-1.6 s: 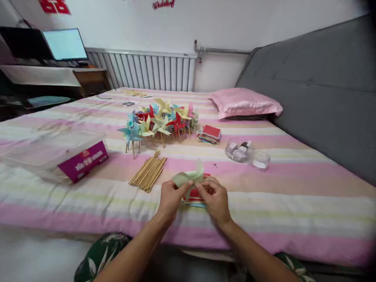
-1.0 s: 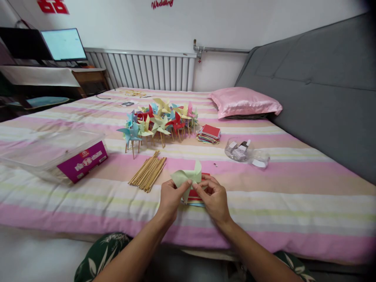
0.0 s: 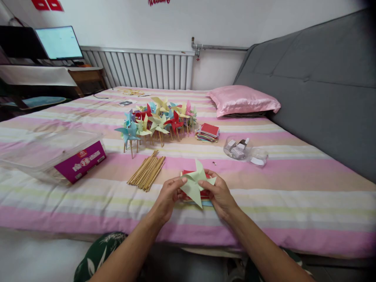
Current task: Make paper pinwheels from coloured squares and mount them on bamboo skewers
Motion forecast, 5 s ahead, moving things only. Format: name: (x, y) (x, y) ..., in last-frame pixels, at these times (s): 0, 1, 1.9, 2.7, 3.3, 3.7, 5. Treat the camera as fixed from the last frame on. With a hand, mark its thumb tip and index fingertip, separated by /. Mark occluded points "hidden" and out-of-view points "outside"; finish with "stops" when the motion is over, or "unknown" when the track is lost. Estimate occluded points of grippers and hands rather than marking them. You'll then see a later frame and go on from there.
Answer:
pale green paper pinwheel: (196, 182) (193, 193) (185, 184) (186, 181) stops
left hand: (188, 178)/(193, 180) (194, 194)/(191, 196) (185, 182)/(182, 183) (188, 183)/(185, 190) (191, 184)/(188, 190) stops
right hand: (199, 181)/(203, 171) (193, 193)/(195, 175) (184, 200)/(181, 197) (192, 185)/(191, 186) (193, 184)/(191, 186) (193, 184)/(191, 186) (194, 186)/(193, 189)

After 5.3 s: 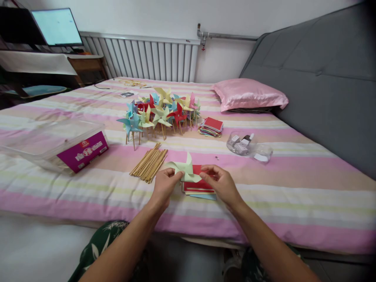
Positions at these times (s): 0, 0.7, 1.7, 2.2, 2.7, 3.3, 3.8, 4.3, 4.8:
pale green paper pinwheel: (186, 171) (183, 169) (188, 169) (191, 171) (191, 171) (191, 171) (193, 172) (193, 175) (192, 175)
small dark pin: (216, 157) hidden hidden (194, 178) (194, 177) hidden hidden hidden hidden
left hand: (186, 172)/(181, 180) (184, 170)/(180, 177) (190, 172)/(187, 179) (195, 176)/(190, 183) (194, 176)/(186, 185) (194, 176)/(176, 188) (195, 177)/(178, 188) (198, 179)/(189, 187) (196, 179)/(183, 187)
right hand: (202, 173)/(202, 172) (218, 162)/(214, 160) (202, 174)/(202, 173) (197, 179)/(195, 178) (198, 179)/(196, 178) (197, 178)/(197, 179) (196, 178)/(198, 167) (197, 178)/(206, 162) (198, 179)/(193, 178)

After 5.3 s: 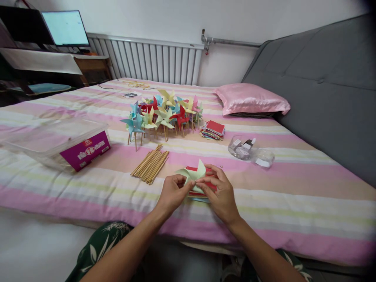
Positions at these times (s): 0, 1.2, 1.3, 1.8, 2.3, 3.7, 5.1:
left hand: (197, 180)/(180, 189) (196, 180)/(178, 190) (196, 180)/(180, 191) (197, 182)/(192, 189) (196, 182)/(190, 192) (196, 184)/(193, 193) (198, 184)/(196, 194)
right hand: (199, 182)/(197, 182) (199, 181)/(202, 181) (200, 181)/(207, 178) (198, 181)/(197, 175) (198, 181)/(194, 178) (199, 181)/(194, 177) (200, 181)/(195, 176)

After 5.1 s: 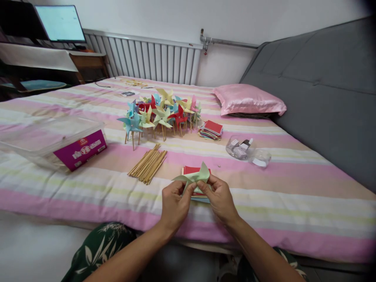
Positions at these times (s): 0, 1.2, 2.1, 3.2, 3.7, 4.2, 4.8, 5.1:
pale green paper pinwheel: (196, 178) (196, 178) (198, 181) (198, 179) (203, 175) (203, 173) stops
left hand: (195, 184)/(193, 194) (196, 179)/(196, 185) (203, 188)/(198, 187) (187, 181)/(193, 179) (184, 182)/(187, 171) (155, 171)/(155, 173) (154, 169)/(153, 173) (168, 166)/(168, 167)
right hand: (197, 181)/(193, 176) (196, 185)/(193, 180) (200, 184)/(195, 181) (197, 183)/(195, 179) (203, 177)/(202, 176) stops

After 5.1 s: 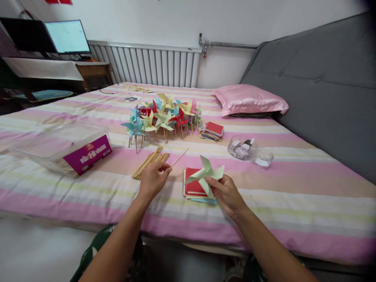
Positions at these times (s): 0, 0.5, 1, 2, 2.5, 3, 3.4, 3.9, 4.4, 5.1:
pale green paper pinwheel: (206, 174) (213, 181) (214, 185) (218, 174) (216, 174) (197, 194) stops
bamboo skewer: (175, 163) (193, 173) (192, 177) (189, 174) (168, 163) (176, 176) (185, 184) stops
left hand: (170, 168)/(170, 169) (186, 178)/(187, 180) (184, 178)/(187, 180) (186, 176)/(182, 175) (166, 158)/(172, 160) (182, 178)/(191, 174) (183, 185)/(191, 183) (186, 186)/(192, 184) stops
right hand: (206, 178)/(205, 176) (208, 182)/(208, 181) (212, 186)/(212, 182) (214, 176)/(214, 173) (212, 177)/(212, 173) (204, 192)/(199, 191) (207, 190)/(200, 190) (206, 191)/(201, 190) stops

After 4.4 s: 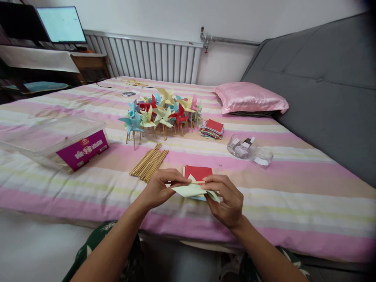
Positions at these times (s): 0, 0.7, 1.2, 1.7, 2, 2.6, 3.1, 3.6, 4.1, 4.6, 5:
pale green paper pinwheel: (195, 190) (196, 190) (196, 189) (196, 190) (196, 190) (196, 190) (196, 190) (196, 190) (200, 182) (197, 154) (203, 158)
bamboo skewer: (186, 183) (187, 182) (187, 182) (187, 182) (187, 182) (187, 182) (187, 182) (188, 183) (189, 176) (189, 170) (197, 176)
small dark pin: hidden hidden hidden hidden hidden hidden hidden hidden hidden (197, 154) (203, 159)
left hand: (186, 185)/(193, 183) (187, 184)/(194, 183) (185, 185)/(193, 183) (187, 185)/(193, 183) (187, 185)/(194, 183) (186, 185)/(193, 183) (185, 184)/(193, 183) (186, 185)/(193, 184) (193, 185)/(196, 188) (192, 178)/(190, 185) (202, 185)/(199, 191)
right hand: (206, 190)/(202, 188) (207, 189)/(204, 187) (207, 189)/(203, 188) (206, 190)/(204, 189) (206, 190)/(204, 189) (206, 190)/(204, 188) (207, 189)/(204, 189) (208, 188)/(204, 188) (209, 183)/(210, 179) (223, 162)/(220, 159) (207, 172)/(205, 177)

